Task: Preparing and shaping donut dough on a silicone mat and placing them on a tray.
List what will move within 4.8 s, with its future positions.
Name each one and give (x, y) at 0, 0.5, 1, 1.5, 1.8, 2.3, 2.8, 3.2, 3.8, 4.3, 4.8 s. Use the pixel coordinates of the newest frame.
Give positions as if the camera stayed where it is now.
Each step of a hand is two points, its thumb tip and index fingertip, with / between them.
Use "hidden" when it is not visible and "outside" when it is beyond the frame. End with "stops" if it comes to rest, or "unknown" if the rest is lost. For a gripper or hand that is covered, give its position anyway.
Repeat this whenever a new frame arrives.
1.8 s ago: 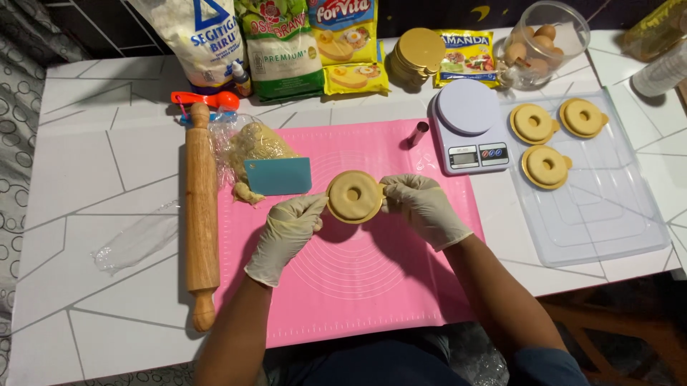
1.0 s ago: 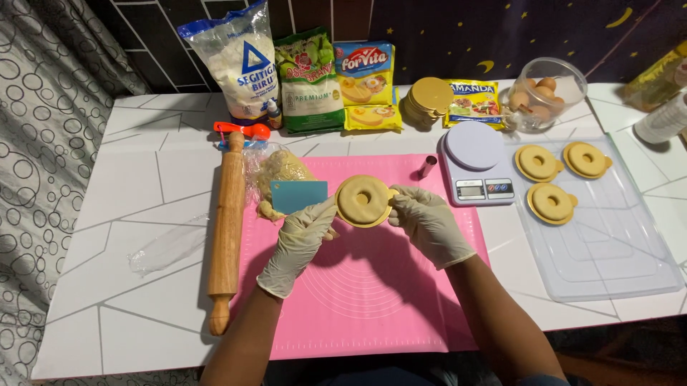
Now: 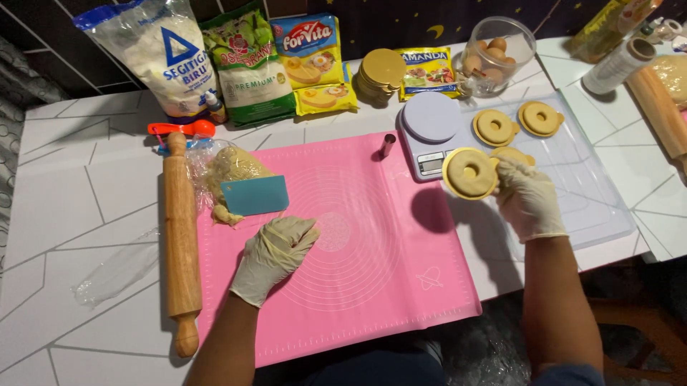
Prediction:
dough ring on gold board: (470, 174) (563, 152) (559, 155) (556, 154) stops
left hand: (316, 244)/(309, 233) (297, 235)/(302, 213) (313, 236)/(315, 220) (302, 235)/(310, 216) (290, 239)/(294, 213) (301, 236)/(314, 221) (296, 238)/(311, 220) (301, 229)/(303, 216) (295, 228)/(289, 222) (273, 226)/(259, 235) (257, 215)/(246, 234)
right hand: (497, 160)/(496, 156) (585, 148)/(587, 144) (580, 152)/(583, 148) (583, 150)/(589, 151) (547, 156)/(554, 151) (509, 184)/(529, 179) (508, 181)/(525, 175) (443, 181)/(445, 176) (316, 206)/(314, 201) (321, 203)/(319, 200) (286, 198)/(289, 162)

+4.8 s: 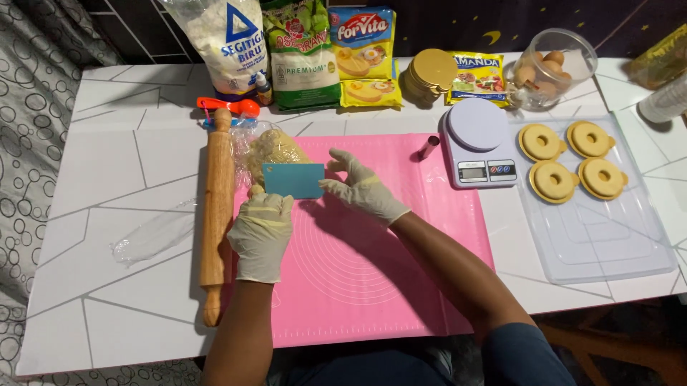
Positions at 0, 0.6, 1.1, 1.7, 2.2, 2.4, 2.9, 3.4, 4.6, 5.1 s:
blue plastic dough scraper: (293, 180) (373, 194) (405, 217) (420, 202) stops
large lump of dough: (275, 151) (275, 151) (275, 151) (275, 163) (276, 163) (277, 164) (277, 165) (276, 170) (282, 165) (278, 151)
clear plastic wrap: (248, 147) (248, 147) (250, 144) (244, 146) (252, 142) (253, 144) (244, 155) (236, 146) (243, 147) (239, 134)
left hand: (293, 199)/(280, 216) (275, 199)/(269, 208) (257, 155)/(247, 157) (233, 159)/(225, 146) (255, 147)/(245, 127) (263, 150)/(260, 134) (245, 159)/(234, 159) (226, 153)/(226, 141) (364, 202)/(354, 181) (378, 218)/(361, 181)
right hand: (324, 186)/(331, 151) (386, 167)/(378, 162) (396, 174)/(402, 172) (287, 163)/(291, 143) (270, 169)/(280, 149) (276, 169)/(283, 147) (276, 139)/(287, 136) (265, 179)/(275, 149) (261, 151)/(274, 130) (249, 144)/(261, 126)

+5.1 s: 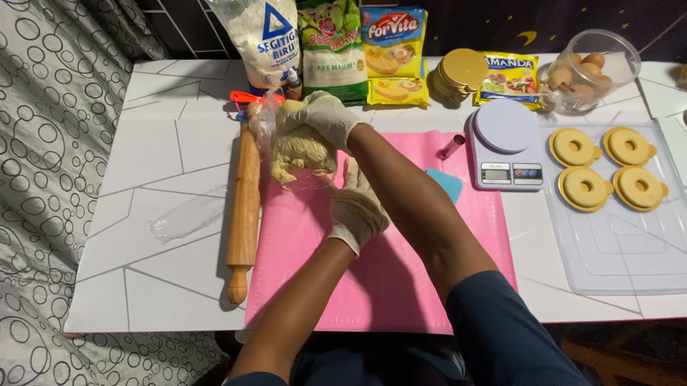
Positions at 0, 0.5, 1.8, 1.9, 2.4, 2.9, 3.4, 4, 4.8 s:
large lump of dough: (304, 142) (309, 136) (317, 161) (316, 163) (308, 162) (314, 164) (328, 146) (304, 160) (320, 165)
clear plastic wrap: (268, 123) (278, 129) (277, 131) (281, 129) (262, 119) (285, 130) (260, 137) (274, 88) (296, 85)
left hand: (397, 213)/(382, 176) (388, 209)/(377, 173) (284, 148)/(272, 161) (284, 149)/(282, 156) (241, 141)/(248, 143) (291, 137)/(282, 136) (238, 140)/(240, 148) (270, 50)/(277, 50) (270, 81)/(279, 86)
right hand: (277, 134)/(289, 118) (293, 120)/(299, 110) (315, 150)/(310, 123) (314, 149)/(310, 125) (314, 153)/(305, 130) (320, 156)/(310, 132) (333, 160)/(320, 130) (309, 168)/(308, 126) (315, 118)/(317, 129)

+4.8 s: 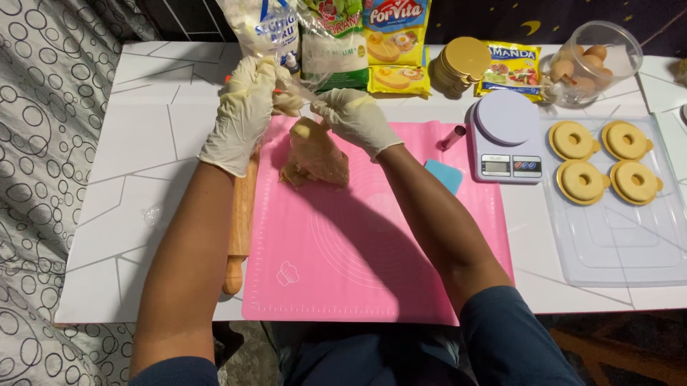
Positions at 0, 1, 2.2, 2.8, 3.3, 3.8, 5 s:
large lump of dough: (316, 155) (316, 155) (320, 154) (319, 155) (322, 153) (319, 133) (282, 136)
clear plastic wrap: (295, 70) (311, 89) (192, 113) (236, 155) (294, 187) (285, 198) (131, 122)
left hand: (268, 65)/(277, 70) (314, 102)/(319, 107) (195, 118)/(184, 116) (249, 163)/(235, 159) (304, 209)/(318, 211) (291, 214)/(283, 211) (37, 102)/(97, 102)
right hand: (314, 105)/(317, 117) (310, 72)/(302, 73) (307, 152)/(327, 127) (306, 162)/(324, 109) (305, 155)/(315, 113) (297, 131)/(299, 107) (307, 146)/(292, 83)

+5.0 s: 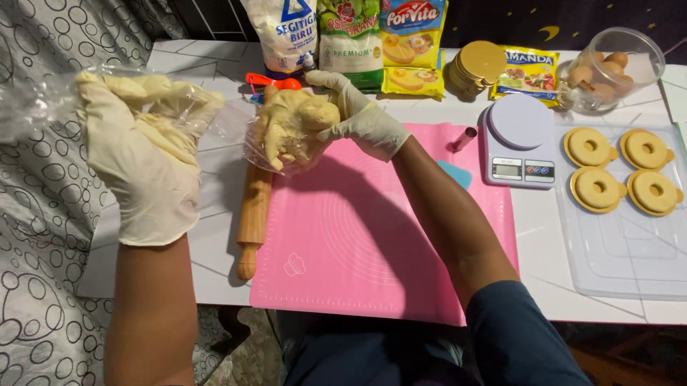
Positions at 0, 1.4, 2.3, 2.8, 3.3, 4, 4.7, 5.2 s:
blue plastic dough scraper: (455, 177) (455, 177) (455, 177) (455, 177) (438, 173) (353, 135) (341, 146) (349, 154)
large lump of dough: (297, 129) (330, 155) stops
clear plastic wrap: (161, 107) (195, 93) (230, 93) (223, 142) (217, 128) stops
left hand: (82, 86)/(133, 89) (76, 23)/(119, 39) (197, 39)/(191, 44) (203, 150)/(199, 120) (187, 88)/(177, 64) (235, 141)/(245, 172) (309, 186)/(305, 161) (250, 142)/(261, 169)
right hand: (320, 141)/(309, 81) (361, 144)/(332, 120) (267, 150)/(285, 57) (405, 160)/(406, 144) (445, 194)/(416, 172) (375, 167)/(372, 161) (355, 170)/(366, 171) (372, 180)/(373, 175)

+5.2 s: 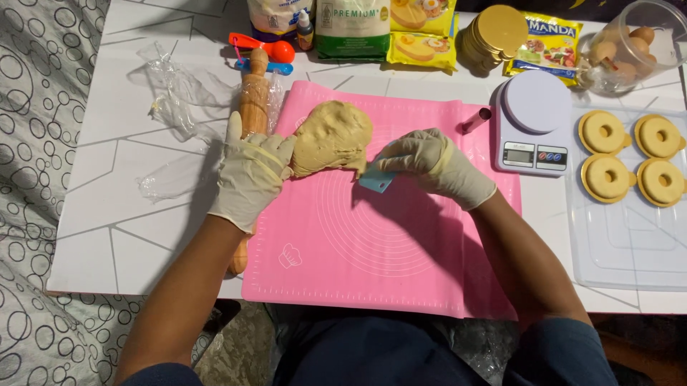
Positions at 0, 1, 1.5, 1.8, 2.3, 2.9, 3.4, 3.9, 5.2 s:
blue plastic dough scraper: (379, 177) (354, 172) (389, 162) (368, 152) (352, 146) (385, 199) (334, 176) (386, 182) (381, 203)
small piece of dough: hidden hidden hidden hidden (352, 167) (368, 181) (372, 191) stops
left hand: (234, 118)/(247, 150) (315, 157)/(321, 130) (322, 156)/(331, 122) (322, 156)/(328, 120) (325, 154)/(325, 117) (326, 156)/(332, 117) (329, 147)/(327, 111) (317, 153)/(322, 124) (328, 167)/(332, 129)
right hand: (373, 167)/(375, 160) (353, 168)/(354, 162) (375, 149)/(364, 144) (359, 145)/(355, 139) (357, 145)/(364, 143) (390, 178)/(374, 176) (332, 169)/(341, 163) (385, 161)/(374, 153) (369, 176)/(377, 171)

